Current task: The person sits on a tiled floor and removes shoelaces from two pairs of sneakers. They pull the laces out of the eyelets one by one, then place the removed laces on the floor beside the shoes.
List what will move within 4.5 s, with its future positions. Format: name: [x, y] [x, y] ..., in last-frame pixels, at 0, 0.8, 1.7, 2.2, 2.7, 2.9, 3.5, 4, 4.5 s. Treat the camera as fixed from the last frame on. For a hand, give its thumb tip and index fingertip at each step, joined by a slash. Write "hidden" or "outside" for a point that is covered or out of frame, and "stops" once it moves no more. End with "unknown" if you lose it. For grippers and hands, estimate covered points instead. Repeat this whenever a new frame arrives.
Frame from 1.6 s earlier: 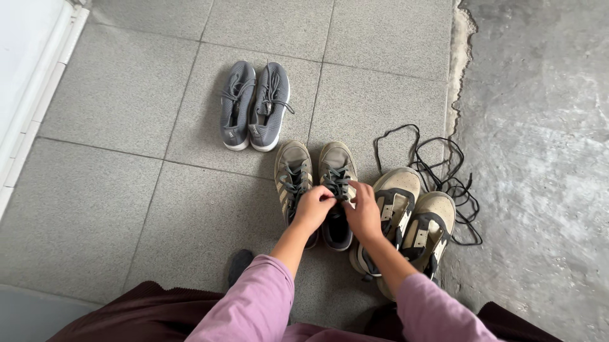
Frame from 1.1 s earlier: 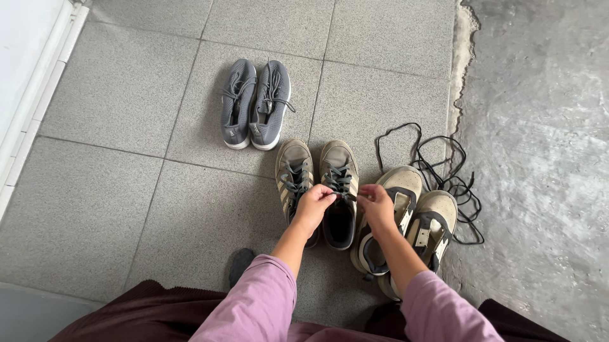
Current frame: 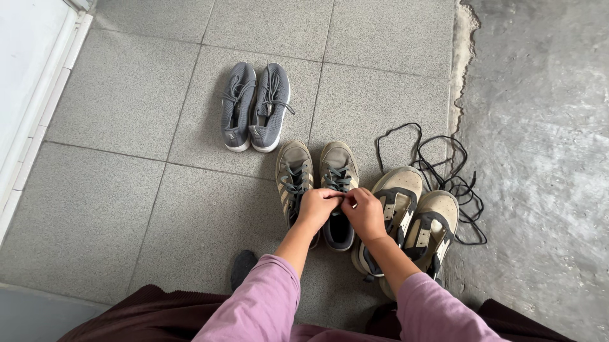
left hand: [339, 200]/[343, 195] [338, 196]/[340, 194] [335, 193]/[335, 192] [341, 191]/[336, 187] [326, 194]/[325, 182] [321, 187]/[323, 178] [343, 207]/[345, 206] [303, 175]/[304, 174] [292, 179]/[308, 180]
right hand: [346, 201]/[349, 196] [345, 200]/[344, 196] [343, 200]/[344, 197] [349, 192]/[350, 192] [379, 176]/[373, 193] [400, 176]/[387, 187] [348, 213]/[356, 211] stops

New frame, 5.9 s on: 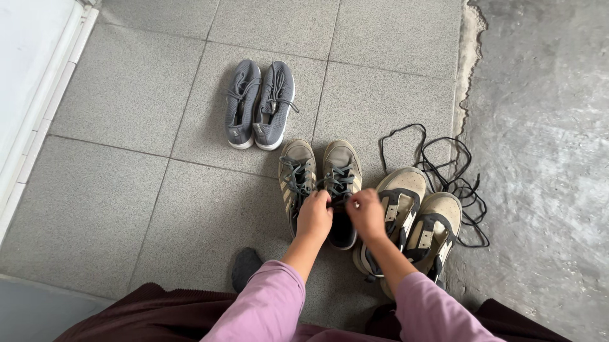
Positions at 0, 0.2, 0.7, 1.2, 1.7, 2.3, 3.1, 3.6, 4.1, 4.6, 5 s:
left hand: [332, 209]/[327, 201] [329, 208]/[324, 200] [329, 208]/[324, 201] [336, 204]/[341, 195] [336, 194]/[335, 191] [322, 187]/[321, 185] [306, 177]/[312, 183] [334, 184]/[330, 185] [321, 188]/[317, 182] [330, 208]/[328, 194] [337, 199]/[336, 200]
right hand: [354, 202]/[355, 201] [386, 193]/[390, 191] [343, 204]/[344, 202] [355, 203]/[366, 195] [349, 206]/[359, 201] [346, 200]/[349, 196] [350, 210]/[355, 200] [350, 210]/[354, 199] [351, 211]/[355, 197] [340, 202]/[339, 197] [367, 193]/[374, 191]

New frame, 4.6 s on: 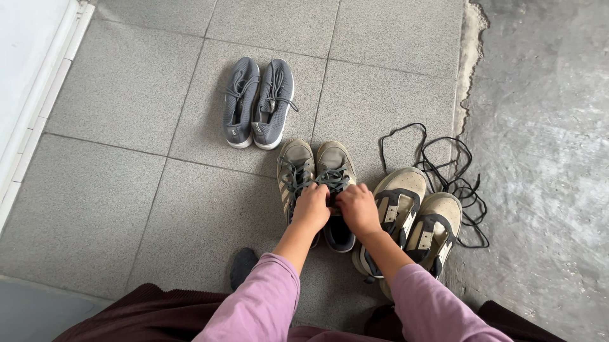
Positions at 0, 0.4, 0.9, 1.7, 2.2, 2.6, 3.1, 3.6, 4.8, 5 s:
left hand: [329, 209]/[327, 195] [336, 199]/[335, 201] [339, 193]/[342, 188] [330, 208]/[323, 198] [305, 175]/[300, 171] [334, 194]/[339, 193] [329, 184]/[327, 182] [313, 175]/[314, 172] [293, 171]/[298, 174] [323, 186]/[316, 188]
right hand: [338, 203]/[338, 198] [366, 193]/[373, 191] [353, 187]/[349, 186] [350, 195]/[350, 197] [367, 190]/[387, 181] [345, 204]/[355, 201] [353, 205]/[360, 206] [345, 205]/[344, 195] [348, 211]/[359, 190] [348, 211]/[360, 188]

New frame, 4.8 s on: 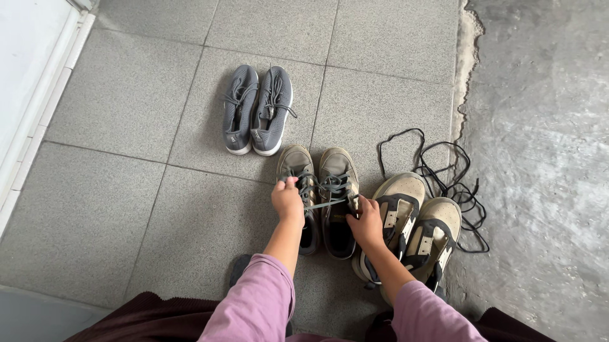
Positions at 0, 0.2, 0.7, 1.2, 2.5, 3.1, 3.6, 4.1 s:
dark grey flat shoelace: [332, 191] [334, 189] [333, 185] [331, 186] [346, 186] [349, 187] [359, 187] [354, 190]
left hand: [294, 176]/[299, 179] [323, 191]/[316, 193] [324, 188]/[321, 192] [322, 188]/[318, 192] [334, 203]/[334, 200] [346, 193]/[353, 185] [361, 192]/[362, 190] [344, 201]/[348, 190]
right hand: [349, 216]/[360, 195] [349, 217]/[360, 193] [348, 217]/[360, 190] [351, 215]/[354, 197] [371, 183]/[372, 180] [352, 196]/[349, 196] [360, 203]/[356, 193] [360, 190]/[355, 186]

